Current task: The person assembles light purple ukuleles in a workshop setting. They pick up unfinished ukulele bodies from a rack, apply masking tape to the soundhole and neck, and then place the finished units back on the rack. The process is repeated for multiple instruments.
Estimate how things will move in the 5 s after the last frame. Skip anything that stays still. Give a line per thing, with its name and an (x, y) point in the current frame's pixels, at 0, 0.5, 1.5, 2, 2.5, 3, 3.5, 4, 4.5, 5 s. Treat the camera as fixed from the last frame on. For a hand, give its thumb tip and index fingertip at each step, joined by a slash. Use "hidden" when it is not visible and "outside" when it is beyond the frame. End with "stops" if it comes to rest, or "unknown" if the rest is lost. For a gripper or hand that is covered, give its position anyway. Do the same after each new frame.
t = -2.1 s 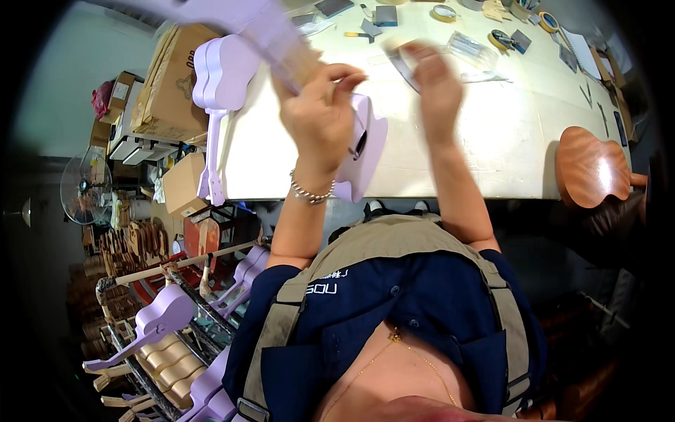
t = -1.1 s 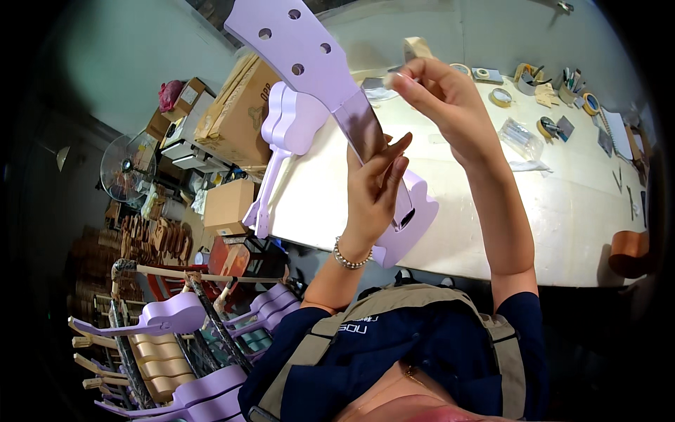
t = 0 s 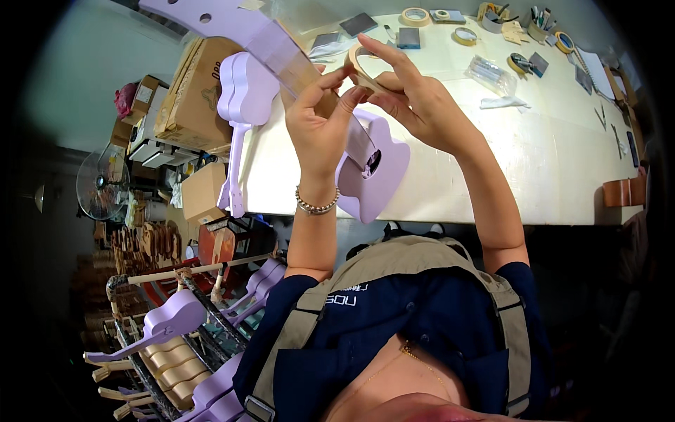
light purple ukulele: (365, 153) (365, 158) (333, 159) (343, 177) (346, 178) (347, 176) (350, 174) (350, 175) (352, 171) (335, 197)
masking tape roll: (366, 70) (372, 83) (477, 124) (491, 186) (443, 147) (458, 146) (442, 144) (480, 150) (493, 158) (493, 158)
left hand: (359, 89)/(344, 65) (362, 93)/(353, 95) (232, 167)/(218, 163) (253, 185)/(240, 179) (253, 185)/(240, 179) (255, 182)/(240, 175) (258, 179)/(240, 172) (258, 181)/(241, 175) (257, 175)/(230, 176) (225, 246)/(225, 236)
right hand: (374, 99)/(367, 38) (372, 89)/(374, 83) (455, 125)/(454, 125) (472, 187)/(472, 188) (414, 160)/(418, 159) (419, 154)/(436, 146) (407, 158)/(419, 156) (459, 145)/(471, 132) (460, 158)/(439, 158) (428, 171)/(405, 178)

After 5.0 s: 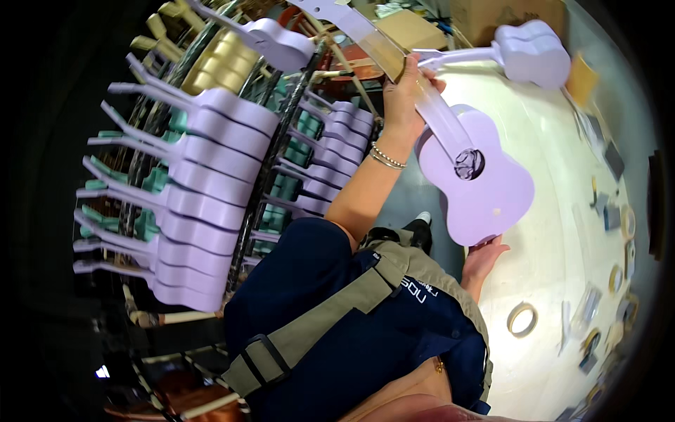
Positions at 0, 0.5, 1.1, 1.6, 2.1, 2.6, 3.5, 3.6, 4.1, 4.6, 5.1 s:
light purple ukulele: (464, 156) (341, 85) (234, 75) (235, 78) (260, 85) stops
masking tape roll: (522, 319) (522, 319) (522, 319) (522, 319) (522, 319) (522, 319) (522, 319) (522, 319) (525, 311) (524, 254) (513, 247)
light purple ukulele: (269, 40) (269, 40) (269, 40) (269, 40) (260, 38) (393, 60) (499, 210) (499, 210) (492, 208) (501, 216) (505, 214)
left hand: (405, 60)/(410, 58) (287, 19)/(288, 21) (197, 43)/(186, 49) (209, 49)/(176, 56) (233, 18)/(229, 23) outside (513, 135)/(514, 125) (514, 134)/(515, 124) (501, 127)/(506, 137) (516, 178)/(525, 159) (502, 230)/(503, 223)
right hand: (510, 245)/(498, 223) (484, 194)/(465, 186) (476, 171)/(470, 170) (475, 160)/(472, 159) (467, 183)/(463, 182) (476, 187)/(474, 183) (509, 297)/(509, 275) (509, 297)/(510, 275) (519, 309)/(519, 314) (511, 253)/(515, 250) (503, 239)/(508, 240)

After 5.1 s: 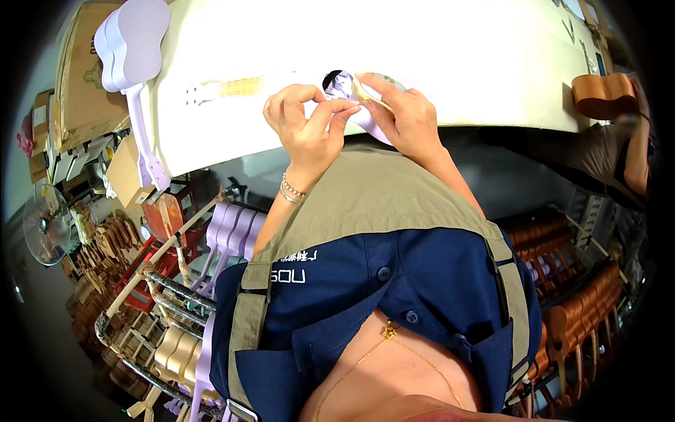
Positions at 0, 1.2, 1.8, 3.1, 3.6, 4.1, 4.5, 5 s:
masking tape roll: (379, 91) (453, 28) (453, 28) (435, 72) (450, 120) (505, 99) (470, 64) (451, 33)
light purple ukulele: (330, 85) (330, 85) (332, 85) (317, 78) stops
left hand: (354, 108)/(346, 106) (303, 66)/(281, 54) (246, 83)/(252, 78) (410, 77)/(410, 59) (426, 123)/(422, 119) (400, 82)/(395, 78) (393, 72)/(382, 62) (299, 48)/(272, 42)
right hand: (367, 105)/(368, 97) (451, 74)/(473, 63) (458, 106)/(428, 91) (430, 93)/(433, 88) (442, 123)/(441, 118) (516, 93)/(514, 82) (465, 55)/(472, 41) (417, 73)/(425, 61)

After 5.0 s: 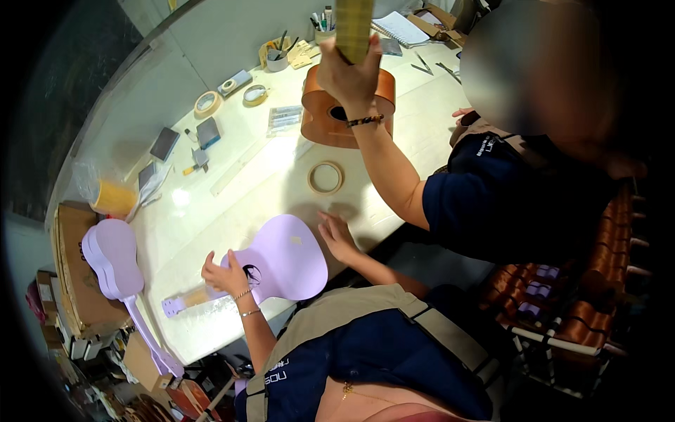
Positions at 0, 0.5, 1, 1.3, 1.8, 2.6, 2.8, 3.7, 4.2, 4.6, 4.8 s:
light purple ukulele: (251, 274) (245, 277) (246, 278) (246, 279) (247, 275) (237, 279) (224, 282) (237, 306) (222, 285) (256, 272) (263, 268)
left hand: (230, 253)/(211, 255) (212, 282)/(195, 298) (212, 284)/(194, 295) (213, 284)/(194, 293) (212, 282)/(202, 295) (191, 297)/(198, 282) (178, 302)/(184, 286) (177, 321)/(179, 297) (185, 335)/(146, 290) (221, 340)/(182, 257) (231, 325)/(196, 259)
right hand: (318, 229)/(320, 214) (310, 249)/(314, 233) (310, 249)/(314, 233) (311, 246)/(316, 224) (322, 155)/(327, 123) (326, 219)/(306, 218) (321, 212)/(303, 216) (327, 232)/(318, 240) (319, 248)/(317, 231) (322, 266)/(320, 251) (323, 266)/(321, 251)

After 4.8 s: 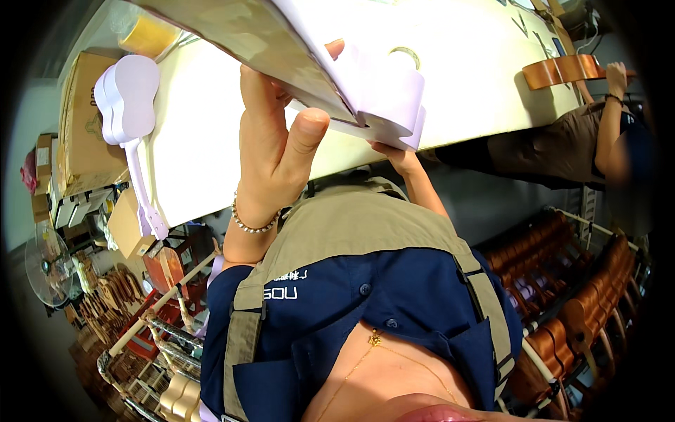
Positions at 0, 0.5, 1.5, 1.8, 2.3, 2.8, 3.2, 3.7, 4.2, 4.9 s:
light purple ukulele: (350, 93) (284, 98) (210, 204) (213, 215) (230, 180) (244, 153) (263, 120) (341, 81) (362, 79) (359, 77)
left hand: (323, 115)/(287, 30) (191, 111)/(174, 89) (206, 222)/(210, 206) (213, 217)/(217, 199) (172, 221)/(176, 212) (171, 174)/(167, 172) (204, 126)/(222, 102) (350, 55)/(332, 31) (380, 52)/(366, 35) (367, 23)/(349, 8)
right hand: (372, 146)/(376, 130) (393, 141)/(403, 110) (273, 211)/(217, 134) (270, 219)/(216, 174) (312, 145)/(306, 89) (331, 138)/(335, 76) (335, 133)/(334, 73) (361, 114)/(373, 69) (374, 114)/(382, 74) (342, 117)/(378, 51)

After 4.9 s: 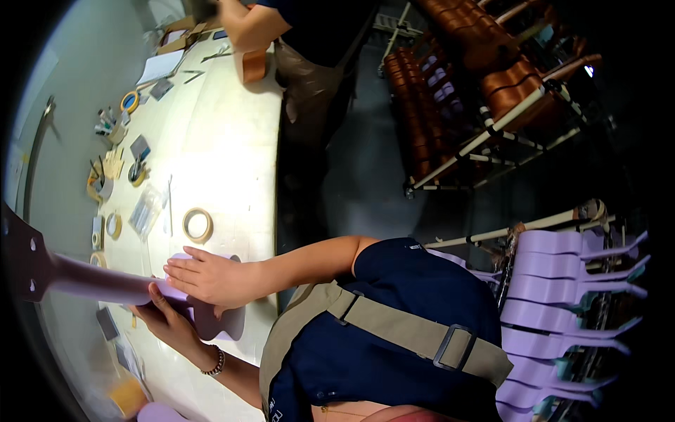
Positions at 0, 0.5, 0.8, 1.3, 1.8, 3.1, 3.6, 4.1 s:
light purple ukulele: (190, 298) (190, 288) (190, 294) (182, 292) (184, 299) (220, 263) (219, 269) (206, 284)
left hand: (149, 286)/(139, 286) (148, 275)/(142, 274) (149, 276)/(142, 277) (147, 286)/(141, 284) (154, 292)/(146, 290) (174, 285)/(165, 275) (170, 282)/(160, 275) (153, 318)/(149, 302)
right hand: (221, 313)/(171, 278) (230, 300)/(185, 266) (219, 304)/(168, 268) (227, 311)/(178, 283) (220, 308)/(170, 280) (268, 240)/(252, 247) (267, 240)/(255, 250) (264, 211)/(251, 236)

